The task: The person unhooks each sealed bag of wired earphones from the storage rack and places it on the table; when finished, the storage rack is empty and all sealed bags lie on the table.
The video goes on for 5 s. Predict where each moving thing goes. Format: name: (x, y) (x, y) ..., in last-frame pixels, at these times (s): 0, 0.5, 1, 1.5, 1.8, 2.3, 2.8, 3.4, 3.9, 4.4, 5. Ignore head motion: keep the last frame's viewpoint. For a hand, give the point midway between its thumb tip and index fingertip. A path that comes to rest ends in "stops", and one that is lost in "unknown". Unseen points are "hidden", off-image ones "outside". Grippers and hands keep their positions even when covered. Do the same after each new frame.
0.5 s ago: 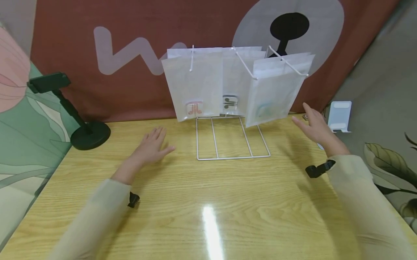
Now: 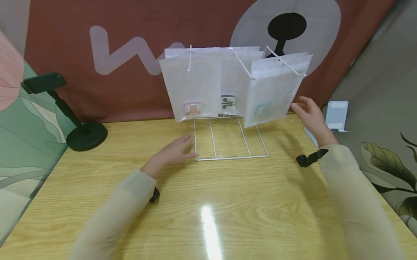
white sealed bag of blue earphones: (273, 91) (273, 91) (275, 93) (280, 95) (282, 97) (294, 106) (307, 127) (313, 143) (309, 151) (300, 148) (293, 146)
right hand: (300, 102) (299, 95) (300, 102) (306, 102) (308, 104) (321, 113) (335, 129) (341, 142) (335, 145) (323, 141) (314, 140)

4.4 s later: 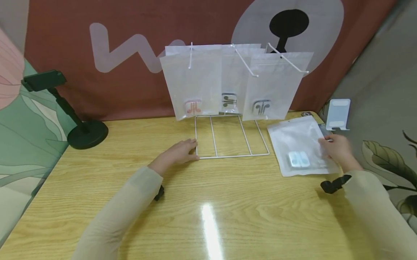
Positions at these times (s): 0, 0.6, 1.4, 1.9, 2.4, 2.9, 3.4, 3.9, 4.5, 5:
white sealed bag of blue earphones: (302, 147) (295, 145) (293, 146) (292, 145) (296, 149) stops
white sealed bag of black earphones: (274, 86) (274, 86) (274, 86) (274, 86) (274, 86) (274, 86) (274, 86) (276, 87) (280, 92) (288, 100)
right hand: (324, 140) (315, 139) (312, 143) (313, 145) (315, 128) (309, 93) (294, 88) (293, 88) (298, 93) (307, 100)

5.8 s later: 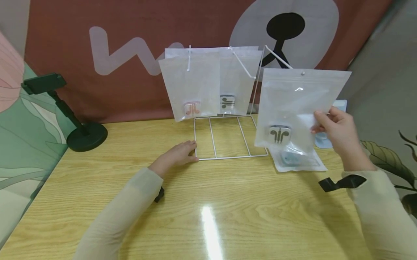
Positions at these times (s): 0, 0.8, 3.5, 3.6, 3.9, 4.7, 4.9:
white sealed bag of black earphones: (297, 110) (331, 142) (373, 211) stops
right hand: (317, 112) (354, 144) (386, 188) (384, 182) (355, 144) (267, 92) (260, 85)

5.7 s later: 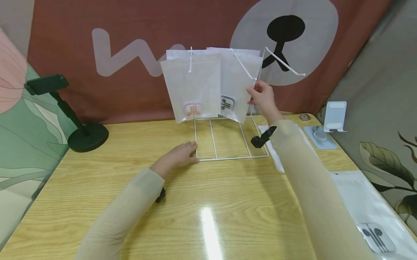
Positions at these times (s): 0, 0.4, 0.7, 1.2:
white sealed bag of black earphones: (235, 84) (235, 86) (236, 87) (240, 94)

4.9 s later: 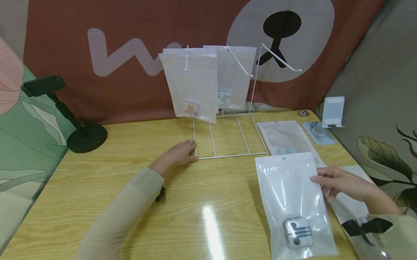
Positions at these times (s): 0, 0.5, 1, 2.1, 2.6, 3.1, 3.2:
white sealed bag of black earphones: (294, 204) (296, 215) (299, 214) (294, 213) stops
right hand: (316, 182) (321, 198) (321, 199) (306, 157) (272, 108) (256, 76) (255, 73)

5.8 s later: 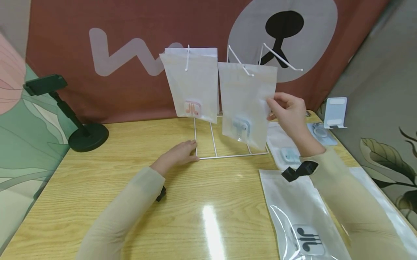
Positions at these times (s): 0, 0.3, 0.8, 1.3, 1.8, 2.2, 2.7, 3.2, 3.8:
white sealed bag of blue earphones: hidden (251, 111) (256, 115) (256, 132) (249, 161) (243, 187) (238, 190) (238, 201) (235, 211)

